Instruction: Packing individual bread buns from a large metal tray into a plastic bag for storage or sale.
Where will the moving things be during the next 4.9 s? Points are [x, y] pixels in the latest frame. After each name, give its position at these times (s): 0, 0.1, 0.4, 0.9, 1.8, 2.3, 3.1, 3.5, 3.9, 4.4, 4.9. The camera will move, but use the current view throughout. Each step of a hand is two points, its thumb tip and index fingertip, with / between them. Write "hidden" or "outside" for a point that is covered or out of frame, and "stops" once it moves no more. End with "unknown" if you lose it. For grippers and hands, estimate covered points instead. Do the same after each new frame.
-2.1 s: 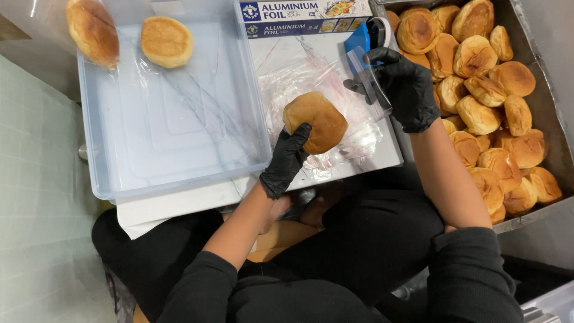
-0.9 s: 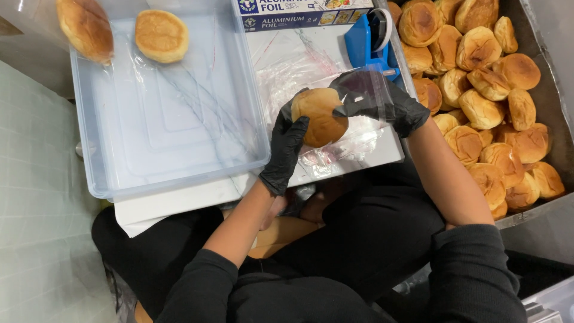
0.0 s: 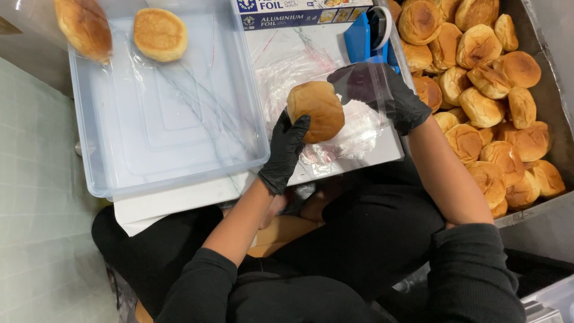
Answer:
golden bread bun: [316, 111] [315, 111] [314, 113] [314, 113] [314, 112] [312, 114] [313, 114] [307, 122] [315, 119] [317, 116] [306, 119]
clear plastic bag: [343, 100] [342, 99] [341, 102] [340, 100] [340, 100] [339, 101] [336, 100] [324, 104] [332, 103] [330, 104] [324, 106]
left hand: [315, 106]/[300, 94] [313, 107]/[298, 96] [313, 108]/[298, 96] [310, 109]/[296, 98] [309, 109]/[295, 95] [311, 106]/[297, 95] [315, 104]/[303, 98] [299, 116]/[297, 108] [308, 115]/[306, 104] [305, 113]/[313, 108] [292, 117]/[295, 108]
right hand: [335, 103]/[332, 79] [338, 103]/[336, 79] [336, 103]/[334, 80] [333, 97]/[330, 77] [354, 78]/[331, 84] [339, 82]/[326, 83] [356, 73]/[345, 77] [365, 42]/[345, 72] [383, 65]/[362, 83] [343, 110]/[347, 96] [342, 108]/[345, 96]

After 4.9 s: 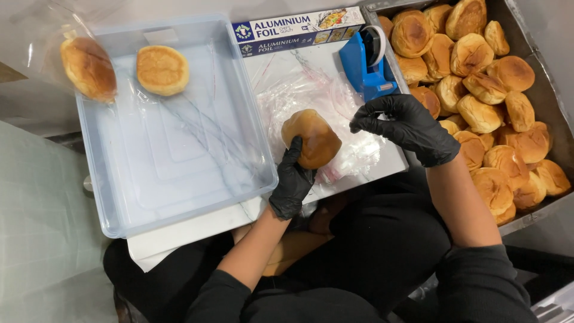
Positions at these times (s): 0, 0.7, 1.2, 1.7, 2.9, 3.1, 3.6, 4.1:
golden bread bun: [311, 138] [316, 144] [321, 142] [319, 139] [337, 143] [336, 143] [329, 145] [326, 150]
clear plastic bag: [329, 127] [334, 134] [338, 133] [337, 130] [340, 136] [340, 135] [332, 141] [329, 145]
left hand: [298, 137]/[300, 129] [308, 143]/[309, 134] [312, 142]/[310, 132] [316, 142]/[312, 130] [308, 147]/[303, 124] [311, 149]/[304, 127] [314, 147]/[300, 125] [318, 145]/[306, 125]
right hand: [350, 130]/[351, 119] [355, 136]/[355, 127] [359, 126]/[361, 117] [374, 120]/[377, 100] [340, 146]/[339, 114] [341, 144]/[338, 116] [331, 146]/[331, 116] [324, 152]/[324, 120]

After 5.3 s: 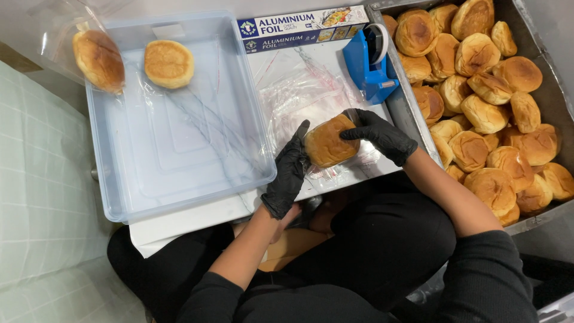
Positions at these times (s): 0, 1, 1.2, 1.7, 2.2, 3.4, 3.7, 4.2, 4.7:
left hand: [305, 128]/[305, 124] [323, 147]/[314, 129] [324, 146]/[315, 129] [324, 148]/[315, 129] [321, 147]/[312, 127] [314, 143]/[305, 125] [315, 139]/[307, 126] [312, 137]/[305, 125] [311, 136]/[303, 123]
right hand: [328, 139]/[333, 118] [324, 139]/[331, 111] [333, 126]/[329, 112] [339, 112]/[340, 109] [345, 104]/[348, 105] [340, 118]/[342, 115] [340, 124]/[344, 116] [344, 124]/[346, 116] [346, 127]/[349, 119]

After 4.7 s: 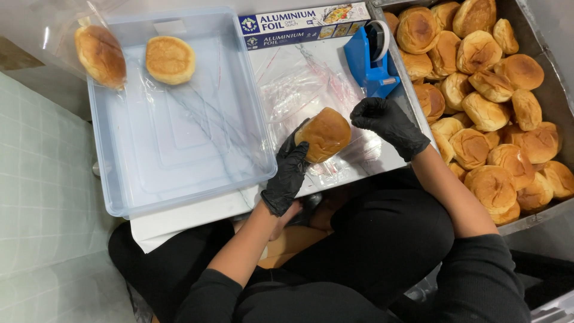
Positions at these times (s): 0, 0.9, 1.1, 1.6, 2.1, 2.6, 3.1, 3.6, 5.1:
left hand: [314, 133]/[305, 120] [311, 133]/[303, 120] [309, 133]/[303, 120] [304, 134]/[307, 121] [308, 134]/[305, 121] [310, 133]/[302, 121] [311, 130]/[306, 123] [311, 130]/[309, 125] [310, 133]/[316, 140]
right hand: [348, 124]/[352, 115] [350, 133]/[350, 128] [351, 130]/[353, 126] [351, 132]/[352, 127] [353, 130]/[353, 126] [346, 136]/[351, 128] [354, 132]/[354, 133] [355, 126]/[357, 129] [351, 122]/[351, 119]

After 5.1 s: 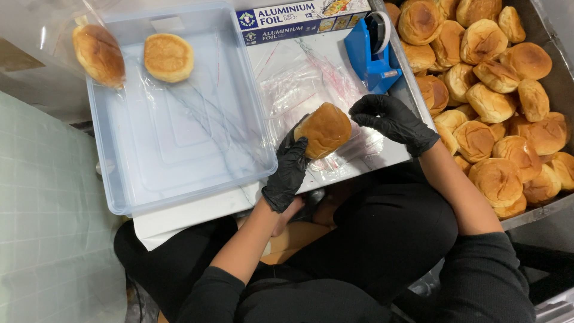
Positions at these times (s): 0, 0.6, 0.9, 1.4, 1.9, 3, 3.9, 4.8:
golden bread bun: [323, 131] [324, 132] [325, 132] [328, 138] [330, 138] [333, 137] [339, 126] [341, 123]
clear plastic bag: [331, 126] [332, 127] [332, 127] [334, 132] [336, 133] [338, 132] [341, 118] [342, 113]
left hand: [309, 127]/[315, 135] [314, 132]/[307, 117] [316, 130]/[307, 118] [318, 136]/[312, 121] [321, 141]/[315, 122] [308, 134]/[307, 115] [319, 153]/[315, 127] [310, 142]/[308, 138]
right hand: [351, 116]/[351, 113] [352, 116]/[352, 116] [351, 116]/[348, 110] [340, 134]/[340, 103] [344, 137]/[336, 110] [343, 137]/[343, 114] [344, 126]/[346, 100] [348, 121]/[352, 95]

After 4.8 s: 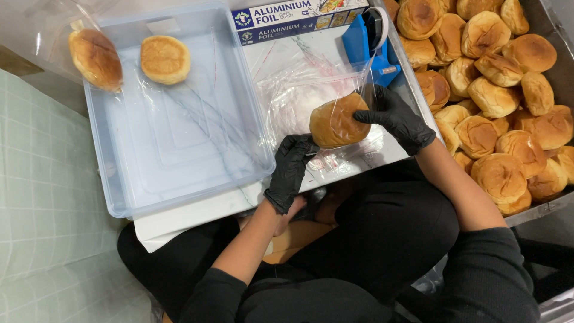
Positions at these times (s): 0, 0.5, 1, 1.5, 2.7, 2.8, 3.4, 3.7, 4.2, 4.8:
golden bread bun: [340, 121] [343, 115] [346, 111] [345, 114] [344, 130] [342, 130] [339, 138] [342, 141] [328, 132] [333, 136]
clear plastic bag: [341, 111] [343, 107] [346, 103] [346, 105] [345, 120] [344, 121] [343, 129] [345, 131] [335, 126] [337, 129]
left hand: [310, 142]/[307, 137] [310, 139]/[307, 136] [311, 143]/[306, 142] [316, 145]/[313, 147] [313, 143]/[307, 138] [317, 148]/[307, 134] [336, 151]/[322, 136] [340, 155]/[329, 145] [323, 146]/[310, 131] [328, 150]/[314, 134]
right hand: [347, 120]/[351, 93] [349, 112]/[353, 84] [354, 104]/[358, 79] [351, 108]/[354, 84] [348, 125]/[347, 100] [347, 126]/[346, 101] [349, 123]/[347, 94] [348, 125]/[346, 95] [351, 116]/[350, 100] [356, 133]/[343, 99]

